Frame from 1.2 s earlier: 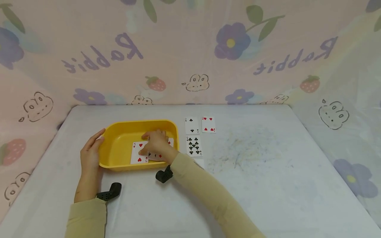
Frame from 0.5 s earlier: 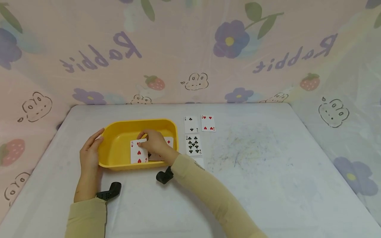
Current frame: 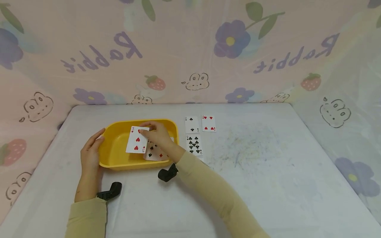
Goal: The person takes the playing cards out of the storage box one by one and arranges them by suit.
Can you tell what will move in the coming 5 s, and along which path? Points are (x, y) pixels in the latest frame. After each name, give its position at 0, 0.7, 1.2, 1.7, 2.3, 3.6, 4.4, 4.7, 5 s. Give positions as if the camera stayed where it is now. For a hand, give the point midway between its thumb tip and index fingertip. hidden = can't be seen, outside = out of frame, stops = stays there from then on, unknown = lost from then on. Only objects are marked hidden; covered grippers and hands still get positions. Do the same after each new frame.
three of hearts card: (138, 140) (164, 126) (192, 129) (207, 137) (213, 144) stops
right hand: (140, 129) (167, 115) (194, 119) (209, 127) (214, 135) (189, 121) (152, 127) (148, 132) (149, 137)

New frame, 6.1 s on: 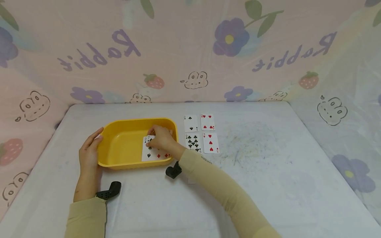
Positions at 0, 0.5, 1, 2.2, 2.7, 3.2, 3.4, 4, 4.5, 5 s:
seven of spades card: (151, 148) (155, 132) (161, 125) (211, 120) (223, 120) (226, 121) stops
right hand: (148, 141) (150, 122) (160, 111) (205, 107) (216, 109) (221, 112) (220, 113) (220, 111) (207, 108) (181, 114)

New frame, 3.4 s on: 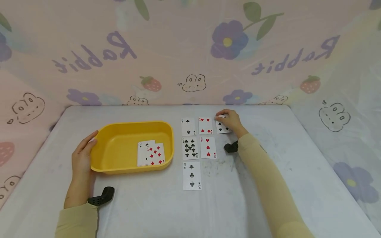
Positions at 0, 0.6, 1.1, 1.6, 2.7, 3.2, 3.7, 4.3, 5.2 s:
two of spades card: (144, 153) (144, 153) (144, 153) (144, 153) (144, 153) (144, 153) (145, 153) (144, 155) (141, 138)
right hand: (219, 116) (219, 115) (205, 111) (178, 117) (135, 138) (139, 144) (143, 150) (144, 152) (144, 128)

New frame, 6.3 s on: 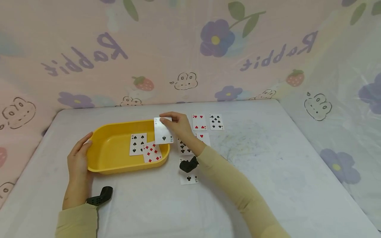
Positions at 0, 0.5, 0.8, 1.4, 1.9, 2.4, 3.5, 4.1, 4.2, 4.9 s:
two of spades card: (164, 130) (184, 129) (195, 130) (213, 135) (219, 139) stops
right hand: (161, 117) (182, 117) (193, 118) (211, 124) (218, 130) (218, 134) (193, 124) (161, 123) (157, 124) (135, 131)

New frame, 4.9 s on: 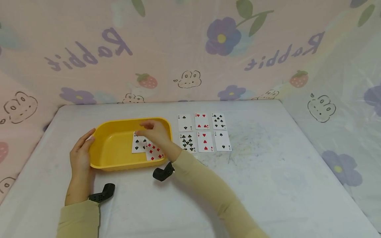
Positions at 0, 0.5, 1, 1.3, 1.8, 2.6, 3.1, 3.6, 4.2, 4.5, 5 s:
six of spades card: (140, 143) (140, 143) (139, 144) (139, 144) (138, 142) (147, 120) (166, 119) (186, 129) (206, 146) (215, 153) (225, 161)
right hand: (138, 129) (136, 134) (137, 141) (138, 142) (138, 131) (153, 110) (171, 108) (188, 118) (205, 135) (214, 143) (224, 151)

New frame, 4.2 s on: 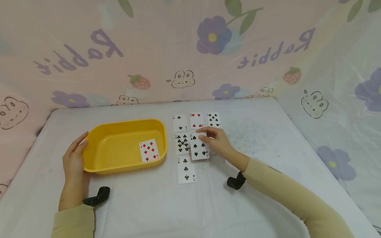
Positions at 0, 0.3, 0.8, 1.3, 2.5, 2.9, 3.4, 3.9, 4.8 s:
six of spades card: (199, 146) (209, 153) (219, 160) (223, 164) stops
red diamonds playing card: (149, 151) (149, 151) (149, 151) (149, 151) (149, 151) (149, 151) (149, 151) (149, 151) (140, 151)
right hand: (199, 135) (209, 143) (219, 150) (224, 155) (195, 139) (177, 137) (155, 135) (138, 137) (142, 148)

